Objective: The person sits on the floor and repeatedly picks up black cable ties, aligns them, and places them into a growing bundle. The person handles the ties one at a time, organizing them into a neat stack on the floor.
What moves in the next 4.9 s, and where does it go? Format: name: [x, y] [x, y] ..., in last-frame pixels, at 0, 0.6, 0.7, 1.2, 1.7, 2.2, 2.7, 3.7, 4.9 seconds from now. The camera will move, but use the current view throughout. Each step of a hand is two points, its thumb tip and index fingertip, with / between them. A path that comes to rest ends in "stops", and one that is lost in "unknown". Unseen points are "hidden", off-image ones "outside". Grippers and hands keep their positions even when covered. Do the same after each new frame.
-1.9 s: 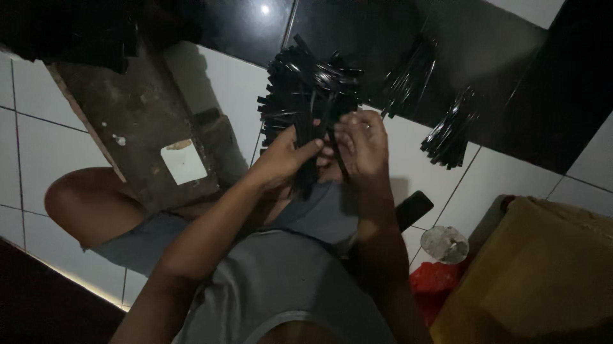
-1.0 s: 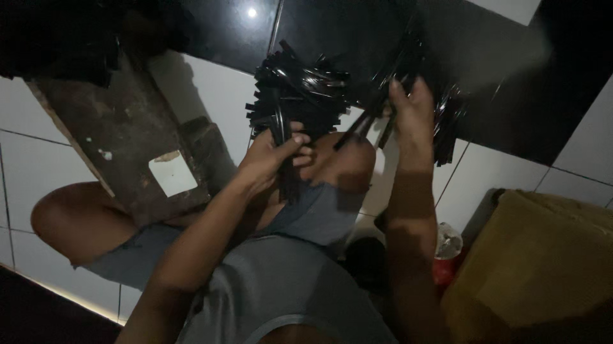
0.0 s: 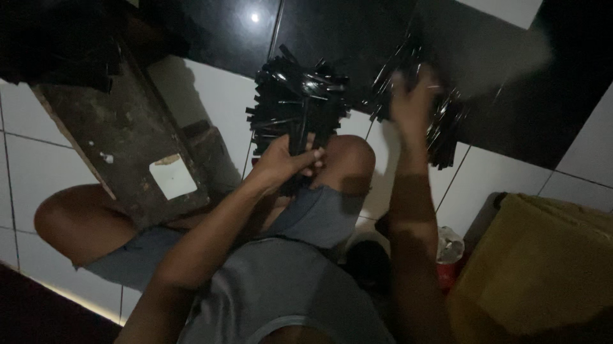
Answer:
small bunch of black cable ties: [298, 145] [308, 144] [305, 145] [302, 152] [293, 149] [302, 142] [311, 145] [304, 151] [298, 150]
few black cable ties: hidden [336, 134] [354, 137] [343, 145] [403, 102] hidden hidden hidden hidden
few black cable ties: hidden hidden hidden hidden hidden hidden [339, 147] [357, 136] [398, 81]
left hand: [320, 152]/[319, 148] [321, 150]/[326, 146] [318, 150]/[324, 143] [312, 142]/[320, 130] [306, 141]/[311, 132] [318, 146]/[326, 132] [321, 154]/[322, 159] [322, 157]/[332, 145] [302, 140]/[303, 114]
right hand: [394, 88]/[403, 71] [333, 130]/[333, 127] [341, 124]/[342, 121] [318, 152]/[321, 146] [408, 84]/[411, 77] [333, 127]/[329, 124] [324, 132]/[323, 129] [368, 119]/[341, 121] [403, 65]/[427, 53]

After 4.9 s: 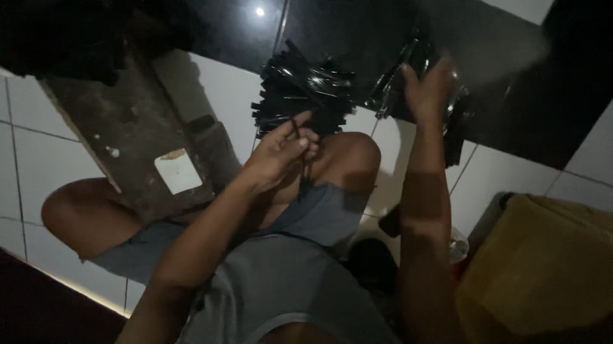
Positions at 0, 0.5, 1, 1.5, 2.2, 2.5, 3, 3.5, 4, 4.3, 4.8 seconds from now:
small bunch of black cable ties: [300, 151] [309, 156] [356, 143] hidden hidden hidden hidden hidden hidden hidden hidden
thick bunch of black cable ties: [310, 76] [310, 76] [310, 76] [310, 76] [298, 83] [296, 90] [294, 121] [302, 139] [301, 144] [308, 141] [290, 131]
left hand: [304, 141]/[306, 116] [314, 138]/[314, 110] [307, 141]/[308, 114] [240, 148]/[245, 130] [224, 137]/[229, 125] [263, 141]/[266, 127] [309, 145]/[309, 127] [311, 158]/[310, 137] [312, 154]/[310, 141] [318, 159]/[318, 145] [307, 135]/[305, 125]
right hand: [405, 68]/[429, 57] [312, 164]/[322, 145] [360, 128]/[361, 122] [333, 104]/[349, 74] [316, 111]/[322, 83] [317, 107]/[331, 77] [302, 155]/[325, 118] [323, 149]/[329, 134] [340, 146]/[340, 142] [323, 145]/[329, 139] [348, 133]/[342, 133]

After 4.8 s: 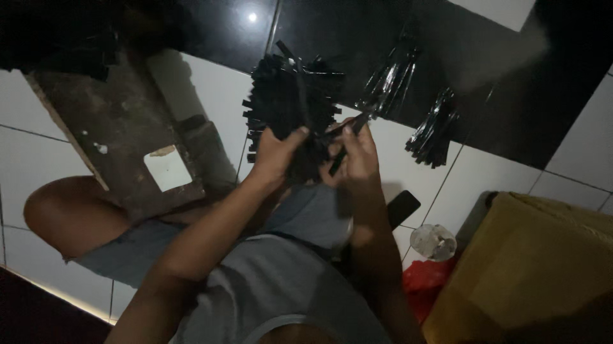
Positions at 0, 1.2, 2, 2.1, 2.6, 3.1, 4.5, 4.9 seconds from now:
thick bunch of black cable ties: [289, 122] [306, 132] [299, 138] [300, 138] [290, 128] [299, 136] [279, 128] [293, 125]
few black cable ties: hidden hidden [336, 129] [340, 131] [407, 95] hidden hidden hidden
left hand: [306, 129]/[304, 119] [314, 146]/[312, 135] [308, 151]/[313, 138] [309, 151]/[314, 138] [294, 143]/[301, 126] [301, 149]/[313, 130] [296, 132]/[293, 118] [309, 134]/[308, 122]
right hand: [347, 126]/[341, 127] [321, 129]/[327, 117] [314, 145]/[324, 131] [314, 143]/[324, 132] [394, 95]/[405, 84] [348, 120]/[357, 105] [406, 87]/[416, 84] [338, 119]/[339, 106]

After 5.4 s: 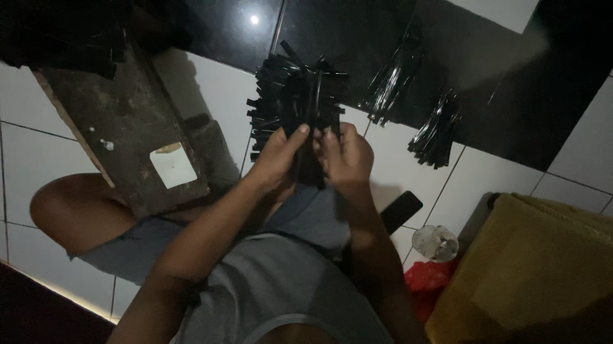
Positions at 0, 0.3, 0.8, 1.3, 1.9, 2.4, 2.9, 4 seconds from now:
thick bunch of black cable ties: [304, 127] [313, 128] [290, 125] [300, 131] stops
few black cable ties: [334, 129] [342, 149] [375, 133] [410, 83] hidden hidden hidden hidden
few black cable ties: hidden hidden hidden hidden [324, 135] [323, 140] [333, 160] [398, 100]
left hand: [304, 126]/[316, 135] [317, 145]/[318, 129] [301, 130]/[303, 127] [312, 143]/[310, 136] [314, 137]/[312, 132] [313, 135]/[306, 127] [316, 146]/[311, 134] [310, 137]/[310, 124]
right hand: [333, 136]/[328, 134] [327, 136]/[336, 128] [382, 111]/[383, 109] [400, 81]/[424, 73] [322, 146]/[325, 132] [323, 152]/[325, 144] [338, 145]/[324, 150] [381, 103]/[394, 96]

